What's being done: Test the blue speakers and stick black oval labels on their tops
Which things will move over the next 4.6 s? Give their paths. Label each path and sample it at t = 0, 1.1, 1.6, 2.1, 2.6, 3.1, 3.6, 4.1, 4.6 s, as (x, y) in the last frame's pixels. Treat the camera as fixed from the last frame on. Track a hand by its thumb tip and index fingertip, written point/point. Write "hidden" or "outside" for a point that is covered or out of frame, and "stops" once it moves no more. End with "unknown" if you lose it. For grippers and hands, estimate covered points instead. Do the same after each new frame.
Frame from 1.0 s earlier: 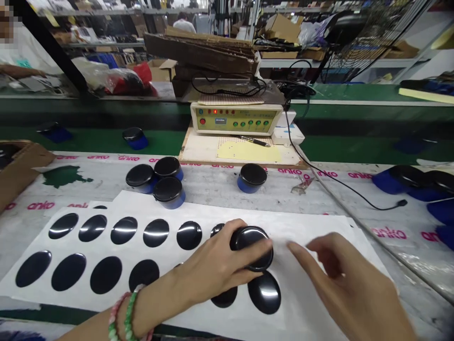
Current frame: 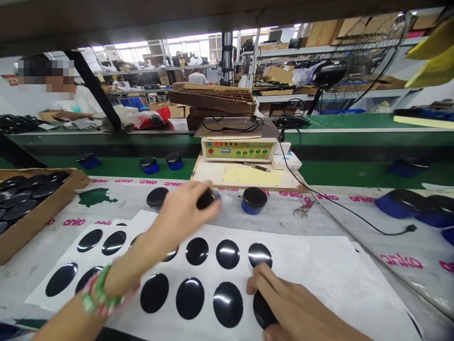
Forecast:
blue speaker with black top: (208, 200) (239, 257) (250, 259) (246, 263) (249, 264) (250, 264) (250, 262) (181, 162) (161, 166)
blue speaker with black top: (254, 201) (254, 201) (254, 201) (254, 201) (254, 201) (254, 201) (254, 201) (254, 201) (260, 217)
black oval label: (265, 310) hidden (308, 268) (267, 261) (252, 263) (252, 262) (253, 261) hidden hidden
black oval label: (260, 256) (260, 256) (260, 256) (260, 256) (260, 256) (260, 256) (260, 256) (275, 271) (274, 269)
left hand: (217, 205)/(212, 191) (245, 278)/(259, 260) (205, 233)/(206, 222) (255, 286)/(244, 237) (255, 291)/(246, 242) (254, 288)/(246, 243) (253, 288)/(266, 254) (194, 158)/(191, 149) (263, 234)/(270, 213)

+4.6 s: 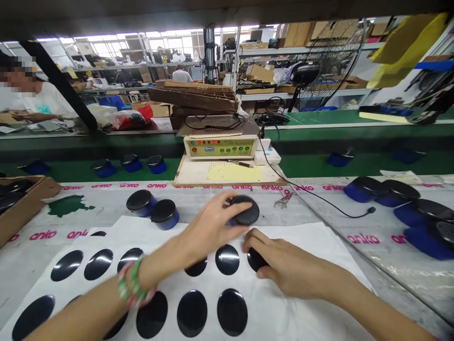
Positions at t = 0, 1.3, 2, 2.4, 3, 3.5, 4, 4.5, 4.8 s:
blue speaker with black top: (243, 211) (234, 254) (230, 253) (229, 252) (232, 253) (201, 188) (156, 168) stops
blue speaker with black top: (165, 214) (165, 214) (165, 214) (165, 214) (165, 214) (165, 214) (167, 211) (212, 261) (209, 260)
black oval label: (257, 259) (296, 267) (235, 253) (234, 252) (237, 253) (202, 185) hidden hidden hidden
black oval label: (232, 312) (232, 312) (232, 312) (232, 312) (232, 312) (232, 312) (249, 294) (247, 291) (242, 289)
left hand: (244, 227)/(251, 207) (236, 280)/(220, 220) (236, 280)/(222, 221) (238, 280)/(223, 222) (238, 276)/(239, 232) (208, 203)/(211, 183) (176, 205)/(174, 192) (221, 271)/(219, 236) (218, 265)/(215, 232)
right hand: (267, 268)/(247, 258) (312, 257)/(317, 268) (246, 241)/(249, 256) (244, 241)/(249, 255) (248, 240)/(274, 260) (258, 277)/(255, 242) (251, 297)/(243, 275) (248, 299)/(251, 284) (247, 297)/(244, 280)

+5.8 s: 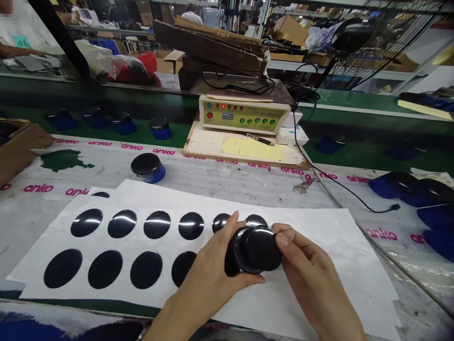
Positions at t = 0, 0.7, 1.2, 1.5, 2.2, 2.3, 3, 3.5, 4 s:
blue speaker with black top: (243, 252) (245, 250) (246, 250) (249, 251) (169, 117) (165, 125) stops
blue speaker with black top: (148, 168) (148, 168) (148, 168) (148, 168) (148, 168) (149, 166) (219, 227) (251, 255) (249, 253)
black oval label: (263, 248) (247, 247) (248, 247) (251, 247) hidden hidden hidden hidden hidden
black oval label: (256, 221) (256, 221) (256, 221) (256, 221) (255, 230) (254, 229) (291, 231) (308, 248) (294, 240)
left hand: (259, 279)/(236, 210) (260, 277)/(237, 211) (259, 274)/(234, 208) (255, 280)/(274, 255) (175, 128)/(168, 125) (159, 171)/(157, 153) (229, 238)/(210, 200) (255, 278)/(244, 225) (248, 271)/(243, 226)
right hand: (281, 235)/(278, 249) (262, 236)/(269, 253) (262, 237)/(267, 252) (283, 229)/(293, 245) (271, 237)/(246, 236) (269, 236)/(243, 233) (307, 246)/(296, 247) (322, 237)/(312, 247) (302, 229)/(295, 233)

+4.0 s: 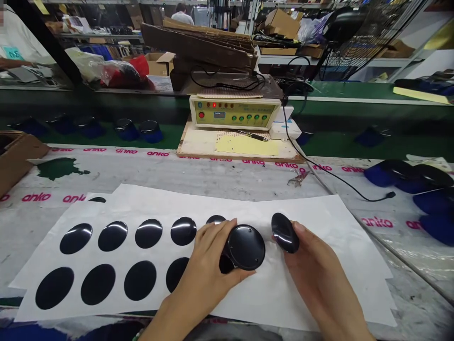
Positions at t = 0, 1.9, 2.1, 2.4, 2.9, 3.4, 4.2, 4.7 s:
blue speaker with black top: (243, 248) (247, 252) (247, 252) (240, 252) (240, 251) (240, 249) (244, 254) (158, 122)
black oval label: (284, 233) (274, 276) (301, 253) (253, 252) (246, 250) (245, 249) (246, 248) hidden
left hand: (244, 266)/(237, 222) (199, 231)/(195, 248) (158, 219)/(138, 199) (254, 277)/(244, 228) (252, 272)/(240, 227) (253, 270)/(240, 228) (249, 269)/(241, 228) (168, 129)/(155, 109)
right hand: (292, 221)/(286, 225) (303, 258)/(288, 271) (314, 238)/(298, 242) (270, 238)/(267, 249) (260, 236)/(263, 252) (258, 238)/(264, 252) (244, 232)/(247, 235) (278, 240)/(285, 213)

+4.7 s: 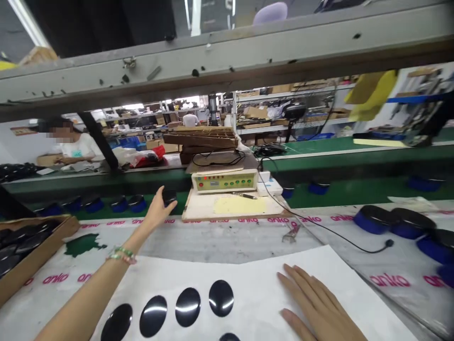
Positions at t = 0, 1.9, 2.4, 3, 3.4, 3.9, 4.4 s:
blue speaker with black top: (169, 197) (142, 200) stops
blue speaker with black top: hidden (271, 247) (259, 245) (249, 270) (251, 274) (274, 299) outside
black test cable with plug: (389, 243) (382, 239) (340, 223) (278, 272) (280, 280) (287, 266) (290, 295)
left hand: (176, 201)/(168, 188) (271, 272)/(269, 236) (257, 238)/(261, 221) (253, 262)/(244, 239) (273, 298)/(238, 237) (272, 336)/outside unknown
right hand: (286, 316)/(279, 276) (373, 227)/(373, 226) (355, 230)/(340, 213) (301, 291)/(283, 284) (291, 289)/(279, 281) (290, 315)/(272, 294) outside

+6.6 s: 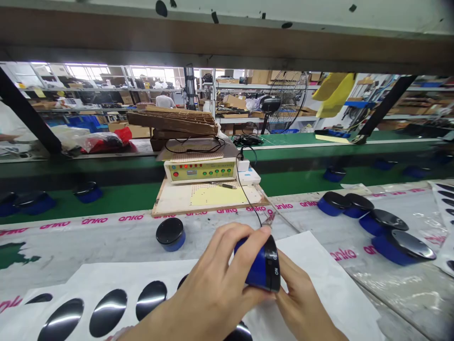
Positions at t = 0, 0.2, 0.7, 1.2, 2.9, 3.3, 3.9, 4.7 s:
blue speaker with black top: (258, 262) (260, 263) (254, 261) (259, 258) (201, 234) stops
blue speaker with black top: (332, 204) (332, 204) (332, 204) (332, 204) (339, 200) (274, 235) (251, 246) (263, 264)
black test cable with plug: (260, 222) (259, 221) (257, 225) (261, 228) (289, 271) (368, 270) (296, 269) (268, 233)
left hand: (270, 284)/(268, 231) (272, 288)/(266, 230) (286, 309)/(256, 231) (258, 280)/(278, 257) (364, 196)/(354, 190) (312, 221)/(297, 209) (273, 282)/(254, 215) (255, 283)/(292, 295)
right hand: (266, 269)/(256, 271) (268, 273)/(259, 277) (274, 287)/(276, 303) (274, 279)/(265, 282) (272, 312)/(299, 322) (359, 269)/(340, 278) (303, 280)/(305, 298) (284, 289)/(274, 290)

